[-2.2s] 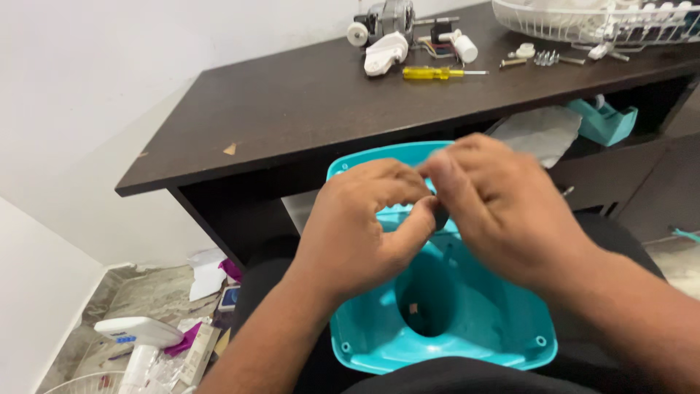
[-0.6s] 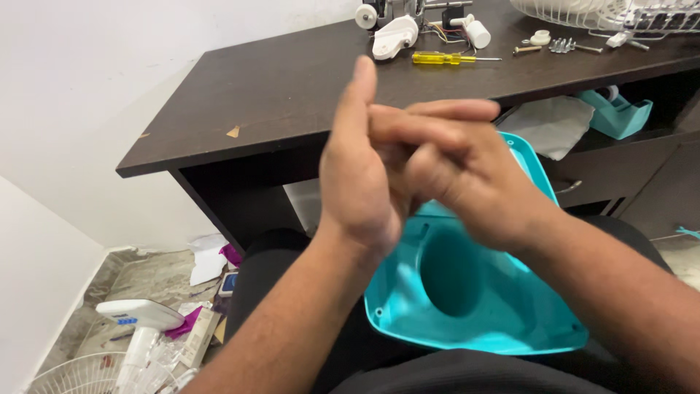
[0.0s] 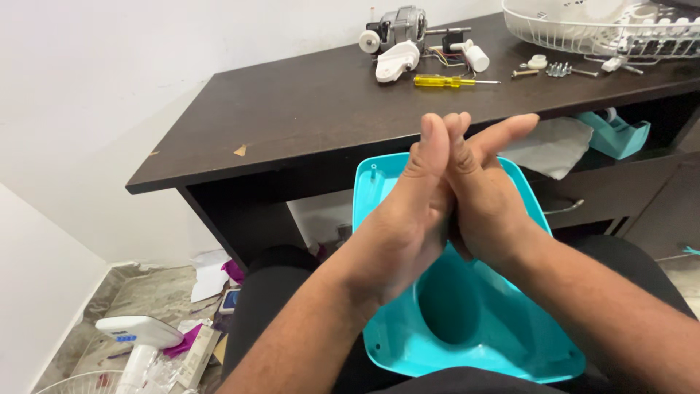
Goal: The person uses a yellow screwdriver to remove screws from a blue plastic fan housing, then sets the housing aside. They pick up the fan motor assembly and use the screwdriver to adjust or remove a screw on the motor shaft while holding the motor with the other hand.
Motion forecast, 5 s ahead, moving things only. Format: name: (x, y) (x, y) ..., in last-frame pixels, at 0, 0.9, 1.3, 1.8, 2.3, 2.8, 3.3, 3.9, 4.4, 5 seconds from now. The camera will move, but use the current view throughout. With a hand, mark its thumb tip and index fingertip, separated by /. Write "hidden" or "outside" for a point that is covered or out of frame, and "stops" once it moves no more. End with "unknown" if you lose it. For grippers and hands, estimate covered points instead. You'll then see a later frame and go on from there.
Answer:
left hand: (418, 125)/(519, 127) (536, 225)/(486, 130) (407, 154)/(412, 147) (339, 145)/(365, 140) (320, 144)/(358, 142) (319, 147)/(357, 144) (316, 146)/(357, 144) (327, 151)/(371, 151) (340, 146)/(385, 147) (342, 145)/(387, 149)
right hand: (458, 131)/(429, 183) (410, 186)/(402, 172) (495, 115)/(486, 123) (442, 179)/(427, 180) (415, 210)/(399, 189) (403, 228)/(379, 191) (411, 233)/(381, 203) (402, 233)/(393, 218) (412, 213)/(399, 196) (408, 211)/(397, 194)

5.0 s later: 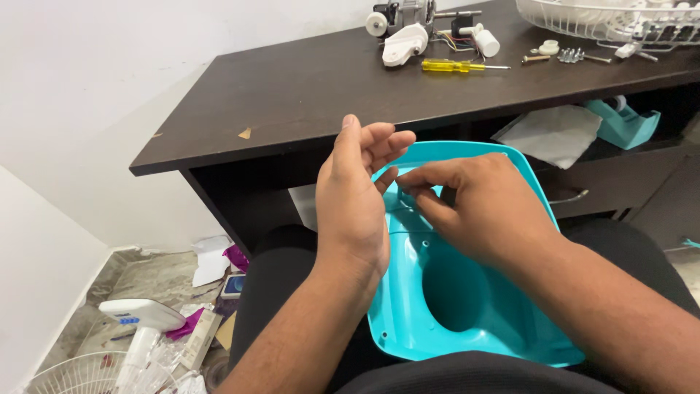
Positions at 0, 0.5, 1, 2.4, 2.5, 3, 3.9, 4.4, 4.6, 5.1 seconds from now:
turquoise plastic fan housing: (462, 260) (462, 260) (489, 249) (407, 226) (405, 224) (405, 189) (249, 33) (262, 53) (236, 51) (263, 36)
left hand: (346, 126)/(392, 132) (345, 126)/(391, 133) (402, 207)/(352, 166) (322, 194)/(367, 193) (321, 194)/(364, 195) (270, 173)/(310, 172) (198, 29)/outside (214, 46)/(205, 39) (194, 50)/(175, 42) (184, 24)/(173, 33)
right hand: (411, 196)/(400, 179) (413, 201)/(399, 182) (442, 189)/(440, 180) (456, 275)/(440, 272) (450, 290)/(442, 294) (494, 215)/(479, 230) (479, 138)/(457, 173) unknown

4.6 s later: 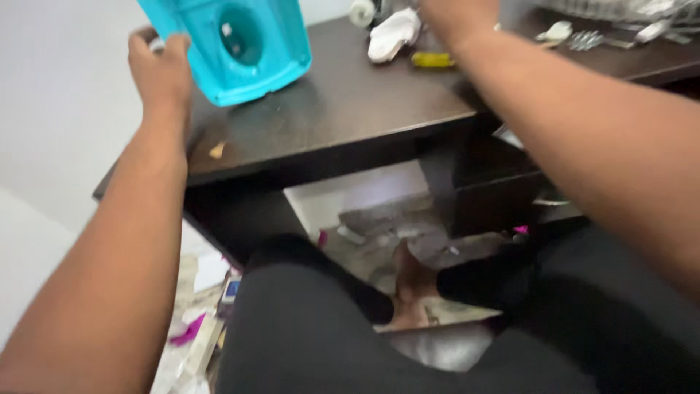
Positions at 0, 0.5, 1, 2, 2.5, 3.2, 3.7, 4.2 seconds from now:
turquoise plastic fan housing: (234, 38) (267, 16) stops
fan motor assembly: (394, 16) (394, 16) (394, 16) outside outside outside outside outside
left hand: (191, 37)/(172, 29) (175, 8)/(164, 19) outside outside outside outside outside outside

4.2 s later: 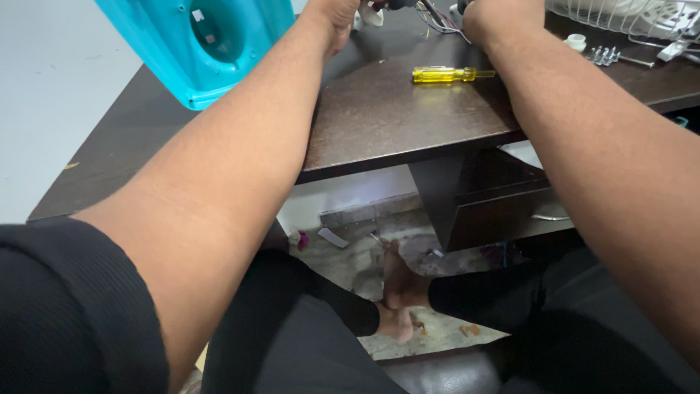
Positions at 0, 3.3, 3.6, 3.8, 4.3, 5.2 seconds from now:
fan motor assembly: (394, 7) (415, 17) (407, 6) outside outside outside
left hand: outside (412, 38)/(400, 16) (411, 40)/(407, 3) (410, 40)/outside (382, 41)/outside (386, 40)/outside

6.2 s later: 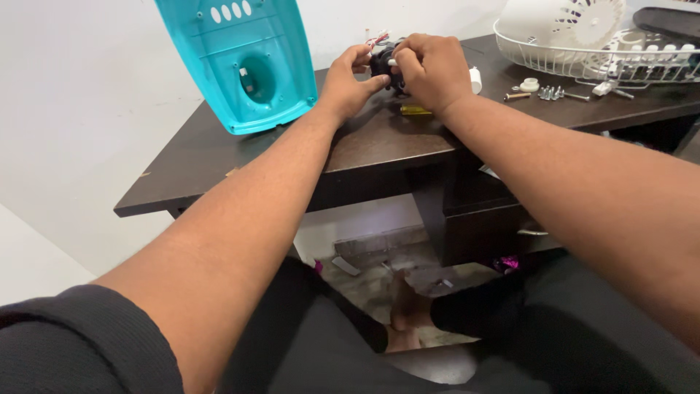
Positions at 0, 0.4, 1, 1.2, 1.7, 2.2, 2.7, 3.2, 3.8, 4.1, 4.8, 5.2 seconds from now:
left hand: (386, 82)/(369, 48) (382, 78)/(369, 46) (386, 81)/(373, 54) (388, 76)/(378, 58) (386, 73)/(378, 57) (387, 91)/(382, 57) (386, 89)/(377, 56) (383, 83)/(372, 56) (382, 71)/(380, 60) (380, 67)/(382, 59) (373, 70)/(376, 60) (378, 71)/(377, 62)
right hand: (401, 51)/(394, 54) (398, 56)/(400, 53) (395, 58)/(406, 57) (396, 58)/(406, 58) (399, 60)/(404, 49) (402, 66)/(399, 47) (396, 69)/(395, 50) (388, 70)/(395, 53) (393, 83)/(395, 50) (386, 89)/(396, 51) (387, 86)/(401, 59) (388, 73)/(401, 56)

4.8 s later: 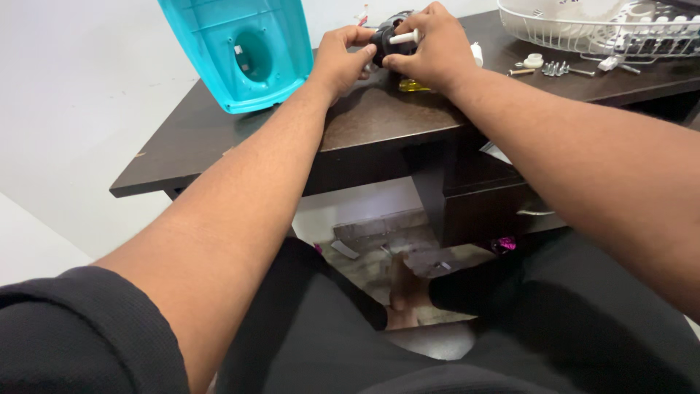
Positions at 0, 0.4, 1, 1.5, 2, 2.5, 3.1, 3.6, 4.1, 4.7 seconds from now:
left hand: (374, 49)/(378, 39) (380, 51)/(379, 41) (376, 52)/(380, 40) (370, 52)/(378, 39) (368, 44)/(380, 43) (382, 44)/(379, 32) (382, 55)/(370, 38) (381, 52)/(377, 49) (384, 55)/(374, 61) (390, 54)/(374, 63)
right hand: (389, 65)/(404, 36) (390, 52)/(404, 34) (388, 49)/(401, 37) (388, 50)/(399, 30) (408, 33)/(409, 25) (419, 26)/(404, 38) (403, 27)/(406, 43) (396, 39)/(400, 35) (398, 35)/(401, 35) (409, 20)/(414, 39)

